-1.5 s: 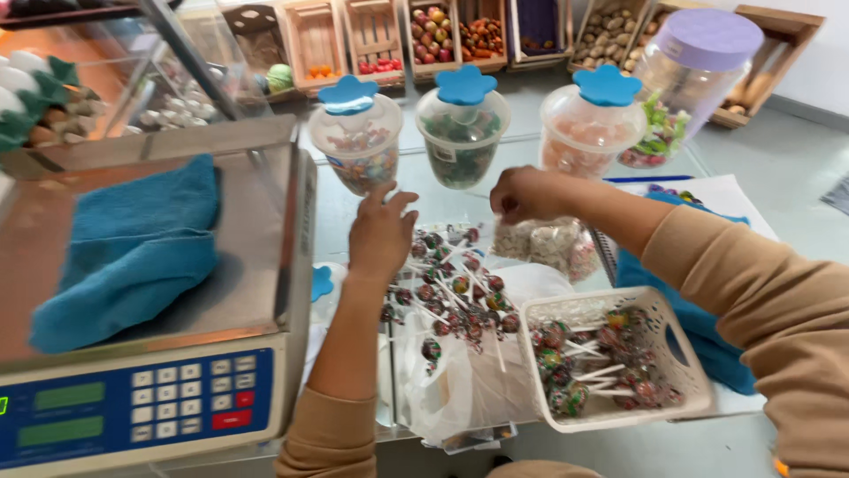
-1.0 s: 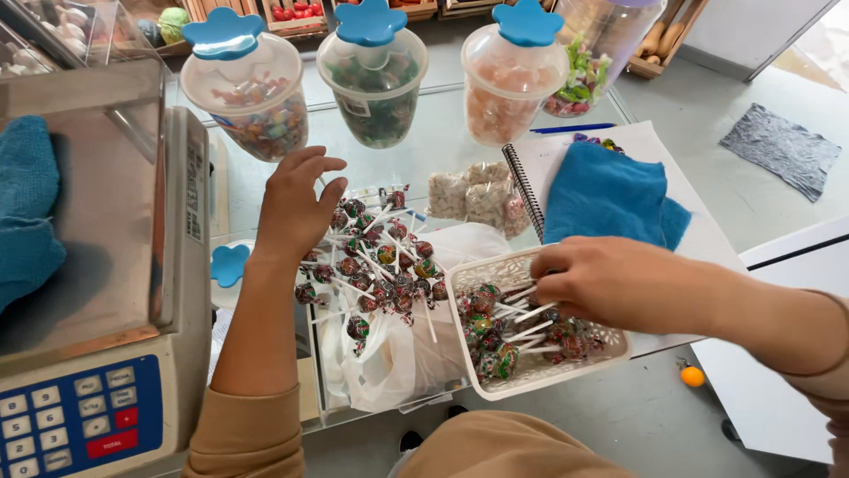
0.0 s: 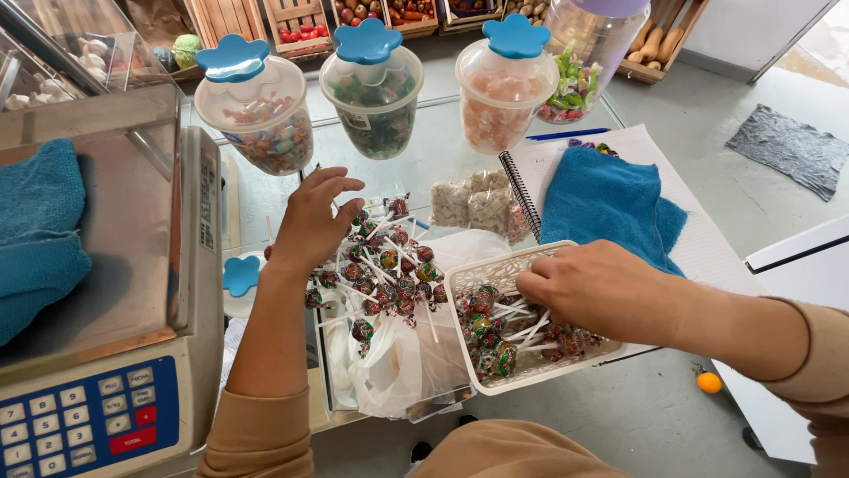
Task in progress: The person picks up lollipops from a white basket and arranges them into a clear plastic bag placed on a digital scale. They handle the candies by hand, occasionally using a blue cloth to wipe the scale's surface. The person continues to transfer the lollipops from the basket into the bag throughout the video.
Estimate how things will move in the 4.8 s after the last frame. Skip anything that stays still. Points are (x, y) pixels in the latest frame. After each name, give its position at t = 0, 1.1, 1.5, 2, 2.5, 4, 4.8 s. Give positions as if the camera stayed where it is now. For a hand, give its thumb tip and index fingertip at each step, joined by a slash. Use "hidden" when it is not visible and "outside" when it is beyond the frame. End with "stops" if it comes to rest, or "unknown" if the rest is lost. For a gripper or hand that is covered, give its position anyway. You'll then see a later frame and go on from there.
left hand: (357, 200)/(360, 185) (364, 207)/(366, 191) (344, 201)/(357, 191) (352, 214)/(373, 210) (342, 209)/(363, 194) (511, 333)/(487, 248) (296, 248)/(328, 218)
right hand: (551, 295)/(549, 293) (546, 320)/(549, 311) (542, 311)/(539, 301) (410, 198)/(402, 199) (569, 329)/(573, 332) (501, 291)/(507, 294) (500, 303)/(482, 296)

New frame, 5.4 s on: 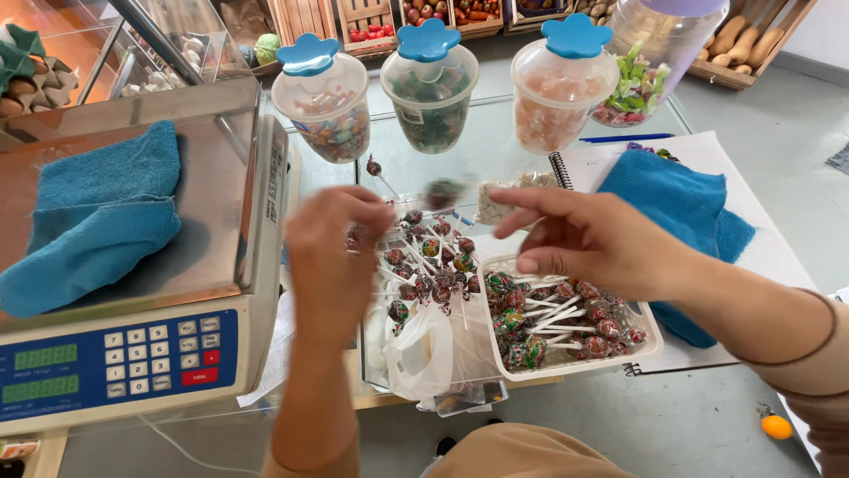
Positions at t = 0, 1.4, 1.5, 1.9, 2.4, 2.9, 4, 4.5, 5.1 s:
red wrapped lollipop: (374, 167) (374, 167) (374, 167) (374, 167) (374, 167) (374, 167) (374, 167) (365, 158) (453, 195)
dark red wrapped lollipop: hidden hidden hidden (423, 241) (510, 283) hidden hidden hidden hidden
dark red wrapped lollipop: hidden hidden hidden hidden hidden hidden hidden (369, 227) (419, 185)
left hand: (396, 222)/(393, 226) (377, 261)/(425, 252) (407, 257)/(429, 259) (397, 230)/(409, 231) (510, 374)/(508, 292) (515, 385)/(510, 297) (375, 210)/(368, 188) (362, 233)/(368, 226) (437, 209)/(421, 144)
right hand: (527, 259)/(497, 197) (560, 295)/(532, 275) (563, 300)/(536, 277) (558, 280)/(532, 249) (548, 347)/(543, 341) (529, 338)/(519, 340) (530, 251)/(517, 241) (372, 192)/(367, 166) (444, 216)/(436, 184)

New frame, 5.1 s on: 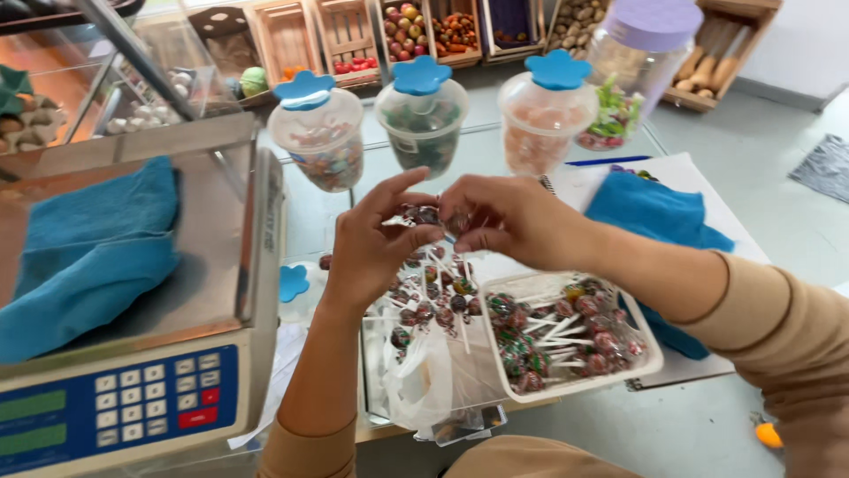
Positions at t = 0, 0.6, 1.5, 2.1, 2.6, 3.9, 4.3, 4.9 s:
red wrapped lollipop: (458, 223) (602, 271) hidden hidden hidden hidden hidden hidden
dark red wrapped lollipop: (424, 215) (570, 275) hidden hidden hidden hidden hidden hidden
dark red wrapped lollipop: hidden hidden hidden hidden hidden (418, 204) (590, 313) (583, 298)
red wrapped lollipop: (326, 262) (326, 262) (326, 262) (326, 262) (326, 262) (331, 254) (372, 234) (534, 348)
left hand: (444, 237)/(426, 176) (599, 283)/(590, 267) (575, 296)/(586, 296) (567, 300)/(594, 297) (592, 309)/(610, 296) (335, 258)/(326, 238) (382, 236)/(379, 219) (542, 365)/(557, 355)
right hand: (451, 243)/(442, 214) (592, 294)/(584, 264) (670, 310)/(670, 299) (668, 319)/(663, 298) (663, 327)/(660, 309) (417, 219)/(409, 207) (596, 332)/(608, 331) (596, 330)/(608, 336)

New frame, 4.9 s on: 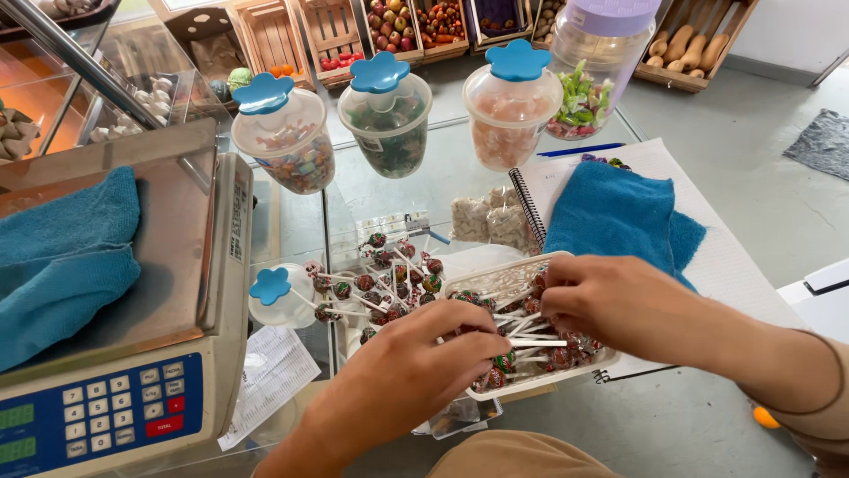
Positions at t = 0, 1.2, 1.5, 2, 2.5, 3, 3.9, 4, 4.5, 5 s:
green and red wrapped lollipop: hidden hidden hidden (379, 238) (501, 276) (486, 294) hidden hidden hidden hidden
red wrapped lollipop: hidden hidden hidden (327, 279) (321, 285) (321, 301) (480, 322) (486, 317) hidden hidden
left hand: (487, 357)/(500, 346) (567, 347)/(584, 331) (311, 251)/(307, 219) (314, 287)/(332, 267) (310, 284)/(317, 278) (310, 295)/(315, 293) (472, 311)/(482, 312) (475, 308)/(488, 311) (478, 315)/(475, 325) (326, 293)/(331, 264)
right hand: (558, 318)/(569, 324) (632, 309)/(610, 264) (544, 291)/(519, 270) (384, 245)/(359, 243) (506, 293)/(487, 268) (493, 298)/(489, 298) (515, 274)/(507, 277) (520, 274)/(510, 275) (528, 291)/(516, 287) (512, 298)/(499, 295)

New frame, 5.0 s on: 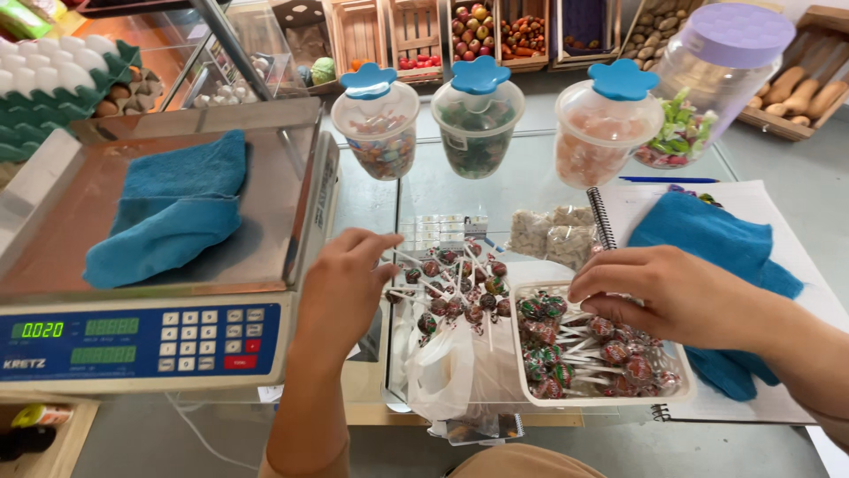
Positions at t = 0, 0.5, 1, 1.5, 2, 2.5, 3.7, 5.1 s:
green and red wrapped lollipop: hidden (409, 273) (458, 186) (828, 223) (713, 294) (597, 356) hidden hidden
green wrapped lollipop: hidden (393, 293) (372, 271) (576, 343) hidden hidden hidden hidden
left hand: (400, 272)/(409, 245) (400, 304)/(402, 287) (369, 286)/(380, 258) (578, 355)/(576, 335) (554, 344)/(542, 359) (568, 352)/(581, 336) (404, 264)/(424, 259) (511, 255)/(517, 250)
right hand: (587, 308)/(572, 303) (451, 308)/(424, 289) (526, 205)/(515, 188) (783, 307)/(760, 284) (703, 342)/(673, 332) (587, 357)/(583, 358) (614, 308)/(594, 286) (612, 307)/(602, 302)

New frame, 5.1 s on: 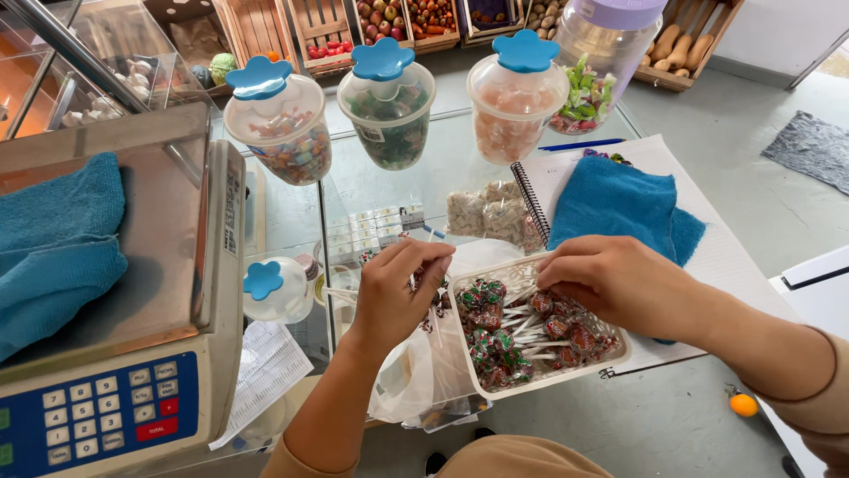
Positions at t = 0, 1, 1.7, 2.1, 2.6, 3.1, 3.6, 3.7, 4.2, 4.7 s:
yellow-green wrapped lollipop: hidden hidden (532, 231) (535, 276) (539, 273) (539, 273) (539, 273) (539, 273) hidden hidden
red wrapped lollipop: hidden hidden hidden (424, 230) (436, 217) (568, 317) (572, 351) (569, 356) hidden hidden
left hand: (446, 259)/(451, 253) (387, 260)/(411, 245) (401, 232)/(405, 216) (428, 237)/(407, 225) (456, 232)/(453, 204) (599, 357)/(551, 304) (414, 322)/(407, 317) (382, 312)/(381, 307) (386, 261)/(387, 246) (375, 253)/(376, 245)
right hand: (553, 292)/(543, 289) (505, 268)/(501, 262) (525, 250)/(500, 234) (543, 287)/(535, 278) (562, 284)/(537, 259) (611, 345)/(578, 336) (571, 363)/(569, 359) (588, 353)/(569, 366) (497, 288)/(476, 282) (415, 276)/(403, 279)

